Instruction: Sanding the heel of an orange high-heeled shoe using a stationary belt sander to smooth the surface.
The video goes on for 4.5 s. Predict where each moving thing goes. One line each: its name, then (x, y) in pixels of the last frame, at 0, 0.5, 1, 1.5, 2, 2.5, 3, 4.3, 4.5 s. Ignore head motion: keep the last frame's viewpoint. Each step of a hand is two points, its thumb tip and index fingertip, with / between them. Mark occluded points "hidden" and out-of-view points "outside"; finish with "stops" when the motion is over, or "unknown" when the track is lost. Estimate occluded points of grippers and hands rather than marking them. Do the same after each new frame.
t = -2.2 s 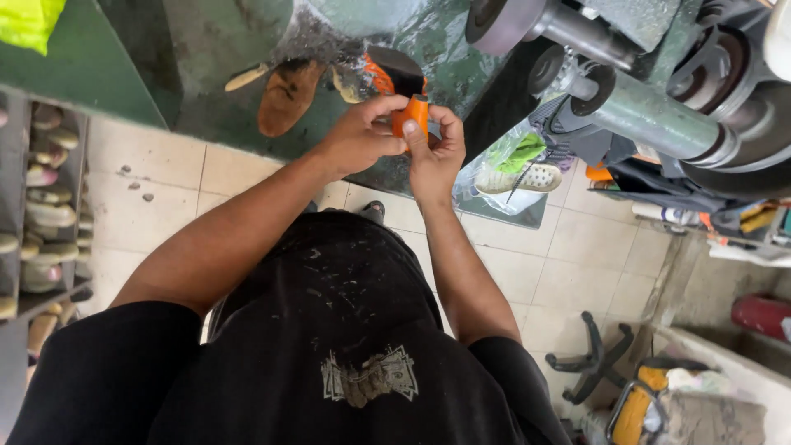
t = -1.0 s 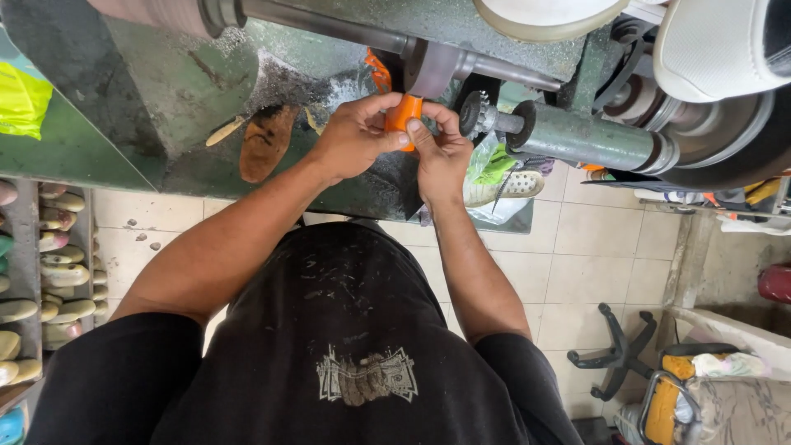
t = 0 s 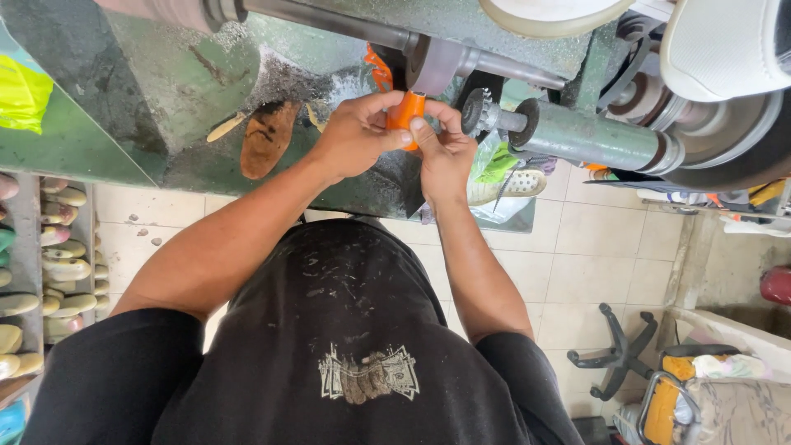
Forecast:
orange high-heeled shoe: (402, 103) (394, 98) (402, 103) (398, 101) (404, 102) (394, 97) (355, 185) (415, 160) (416, 155)
left hand: (412, 134)/(400, 93) (406, 128)/(393, 88) (415, 134)/(402, 92) (409, 128)/(403, 91) (414, 134)/(417, 98) (401, 130)/(405, 96) (297, 165)/(340, 152) (404, 114)/(409, 99) (405, 111)/(414, 98)
right hand: (416, 119)/(423, 106) (411, 109)/(418, 98) (418, 118)/(426, 105) (414, 111)/(420, 99) (423, 118)/(427, 106) (411, 113)/(414, 101) (388, 201)/(374, 154) (415, 112)/(411, 97) (416, 108)/(413, 97)

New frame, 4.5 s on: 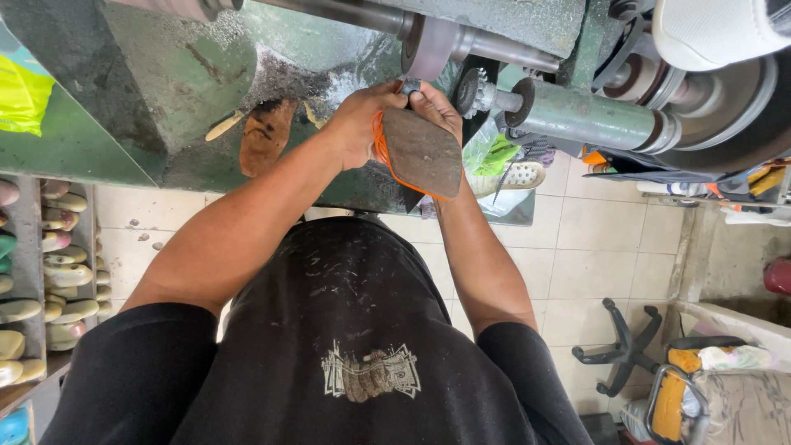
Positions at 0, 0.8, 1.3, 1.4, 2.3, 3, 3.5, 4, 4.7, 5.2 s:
orange high-heeled shoe: (417, 143) (424, 143) (426, 149) (426, 145) (424, 157) (429, 141) (427, 150) (429, 150) (429, 143) (426, 159)

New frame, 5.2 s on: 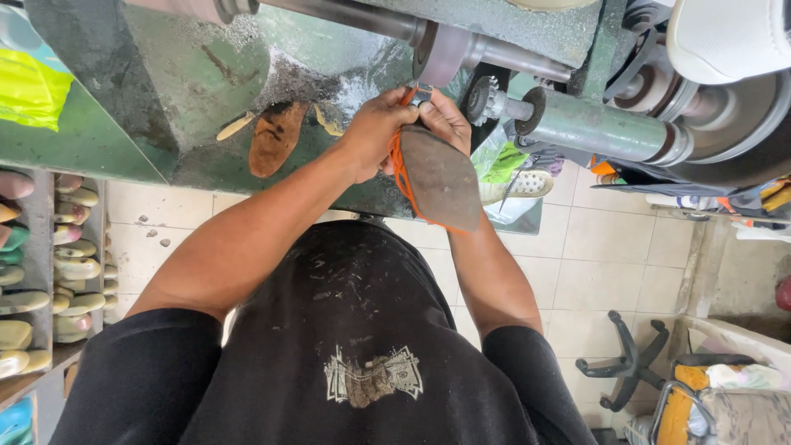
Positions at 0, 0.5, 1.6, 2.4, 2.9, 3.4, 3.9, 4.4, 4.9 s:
orange high-heeled shoe: (434, 164) (438, 149) (438, 154) (430, 158) (364, 213) (307, 236) (373, 206) (419, 167) (423, 155)
left hand: (415, 107)/(419, 94) (416, 100)/(419, 89) (413, 103)/(418, 92) (414, 103)/(420, 88) (367, 156)/(377, 109) (319, 171)/(331, 124) (377, 146)/(386, 112) (403, 111)/(408, 95) (407, 99)/(411, 88)
right hand: (423, 105)/(421, 91) (425, 97)/(425, 90) (421, 99)/(419, 88) (421, 99)/(415, 88) (379, 156)/(392, 121) (332, 181)/(344, 154) (388, 141)/(392, 122) (417, 101)/(412, 93) (405, 97)/(402, 89)

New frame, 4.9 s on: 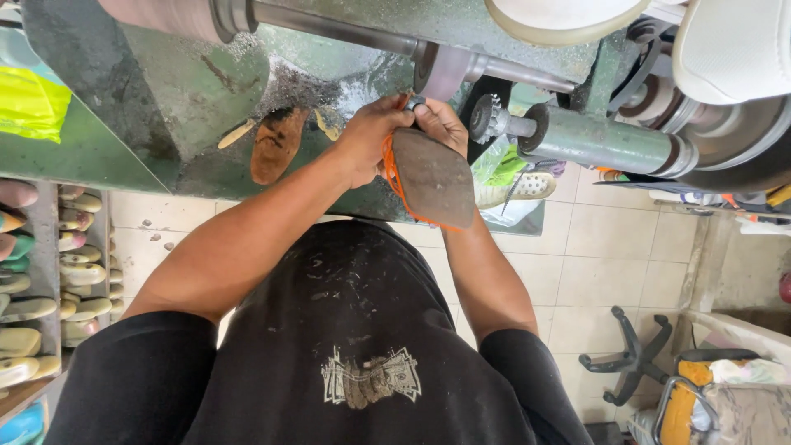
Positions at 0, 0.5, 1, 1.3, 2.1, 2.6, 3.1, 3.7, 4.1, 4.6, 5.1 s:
orange high-heeled shoe: (428, 167) (426, 164) (436, 169) (434, 159) (360, 210) (380, 148) (398, 114) (404, 104) (407, 104) (398, 101) (397, 104)
left hand: (411, 111)/(414, 98) (408, 109)/(413, 98) (417, 114)/(417, 103) (415, 107)/(417, 99) (342, 183)/(335, 161) (363, 153)/(360, 143) (405, 153)/(396, 115) (413, 143)/(403, 103) (420, 143)/(409, 103) (410, 139)/(399, 100) (409, 144)/(400, 106)
right hand: (409, 112)/(406, 104) (412, 105)/(408, 98) (420, 112)/(417, 104) (420, 106)/(417, 99) (389, 183)/(396, 170) (368, 157)/(370, 142) (407, 135)/(421, 115) (418, 117)/(428, 99) (424, 119)/(431, 102) (413, 116)/(420, 97) (413, 121)/(419, 101)

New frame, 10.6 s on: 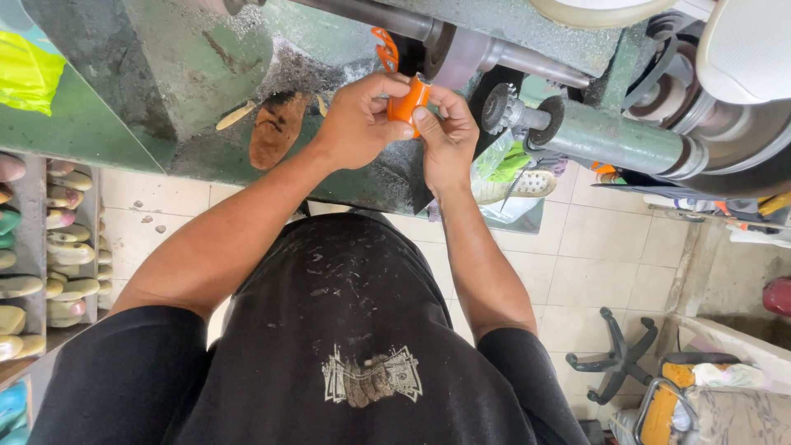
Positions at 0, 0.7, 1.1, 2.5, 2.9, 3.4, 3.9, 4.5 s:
orange high-heeled shoe: (404, 90) (408, 95) (417, 100) (420, 96) (416, 105) (425, 100) (432, 99) (422, 101)
left hand: (411, 128)/(410, 98) (414, 136)/(412, 106) (429, 145)/(421, 96) (418, 136)/(417, 91) (397, 147)/(396, 99) (403, 140)/(401, 96) (421, 137)/(418, 94) (417, 142)/(413, 97)
right hand: (417, 110)/(425, 89) (414, 119)/(429, 97) (418, 114)/(437, 96) (415, 108)/(433, 93) (408, 128)/(429, 95) (414, 121)/(433, 123) (430, 115)/(446, 124) (419, 124)/(436, 132)

